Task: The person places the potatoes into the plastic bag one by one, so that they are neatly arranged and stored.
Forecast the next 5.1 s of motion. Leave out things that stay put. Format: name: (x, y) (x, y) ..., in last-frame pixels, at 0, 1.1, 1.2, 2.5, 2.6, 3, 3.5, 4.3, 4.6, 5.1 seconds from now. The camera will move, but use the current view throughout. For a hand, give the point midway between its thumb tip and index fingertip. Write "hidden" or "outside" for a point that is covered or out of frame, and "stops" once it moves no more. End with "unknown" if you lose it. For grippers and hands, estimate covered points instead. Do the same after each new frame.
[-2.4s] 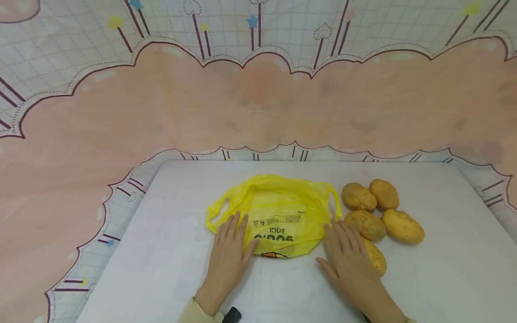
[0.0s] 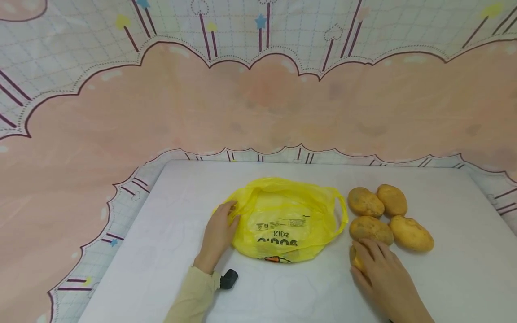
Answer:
yellow-brown potato: (365, 257) (357, 254) (357, 255) (328, 240) (325, 239) (317, 235) (303, 229) (284, 224) (278, 223) (272, 224)
right hand: (346, 256) (338, 249) (336, 249) (310, 237) (307, 236) (299, 232) (286, 227) (266, 222) (259, 222) (254, 223)

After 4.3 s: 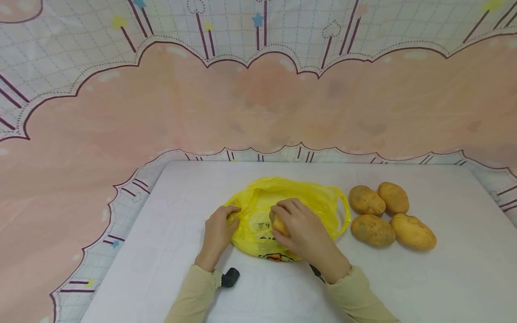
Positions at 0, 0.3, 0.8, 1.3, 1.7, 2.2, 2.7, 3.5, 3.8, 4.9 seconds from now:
yellow-brown potato: (284, 223) (279, 223) (273, 223) (267, 227) stops
right hand: (266, 221) (260, 222) (254, 223) (249, 229) (247, 231) (246, 230) (247, 227) (256, 225) (268, 223) (308, 221)

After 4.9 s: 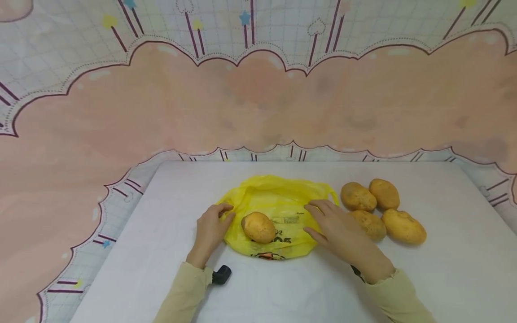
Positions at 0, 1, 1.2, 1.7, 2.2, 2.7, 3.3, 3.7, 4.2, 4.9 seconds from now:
dark-speckled potato: (367, 225) (367, 225) (367, 225) (362, 225) (363, 225) (362, 223) (359, 219) (356, 215) (352, 214) (332, 217)
right hand: (299, 218) (335, 220) (341, 222) (347, 225) (349, 225) (348, 222) (344, 217) (345, 212) (340, 211) (321, 216)

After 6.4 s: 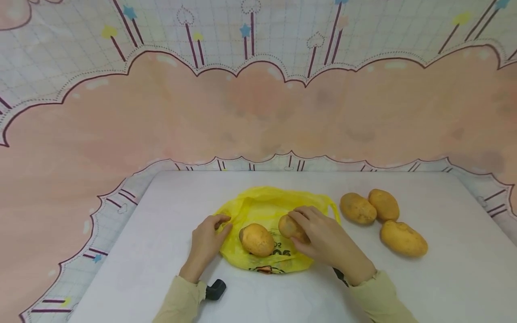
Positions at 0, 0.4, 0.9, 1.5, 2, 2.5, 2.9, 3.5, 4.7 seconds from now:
dark-speckled potato: (296, 228) (291, 228) (289, 230) (289, 231) stops
right hand: (285, 226) (280, 227) (277, 229) (278, 230) (279, 228) (289, 221) (298, 218) (309, 212) (327, 205)

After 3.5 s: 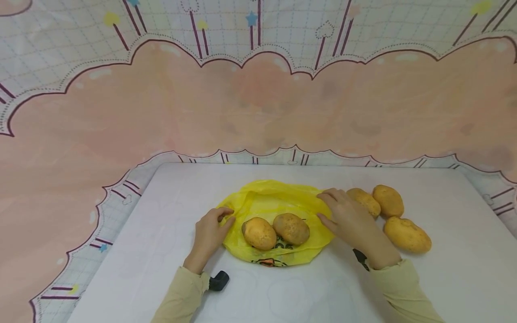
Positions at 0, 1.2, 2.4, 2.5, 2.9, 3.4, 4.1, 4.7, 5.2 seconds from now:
yellow-brown potato: (364, 203) hidden (359, 202) (359, 202) (359, 202) (358, 202) (358, 200) (355, 192) (347, 185)
right hand: (313, 207) (331, 200) (341, 203) (341, 203) (342, 204) (341, 201) (344, 199) (340, 191) (335, 186)

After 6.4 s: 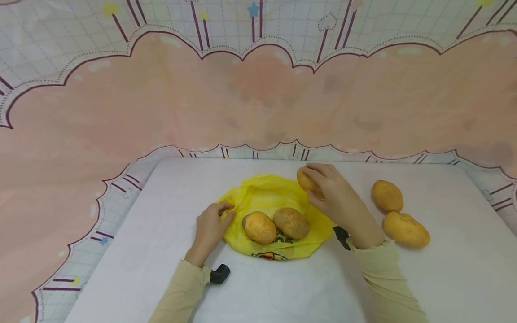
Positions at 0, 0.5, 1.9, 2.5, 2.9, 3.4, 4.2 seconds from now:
yellow-brown potato: (312, 180) (300, 183) (270, 192) (264, 193) (263, 195) (261, 198) (261, 200)
right hand: (300, 181) (288, 184) (257, 193) (251, 195) (248, 195) (247, 199) (249, 201)

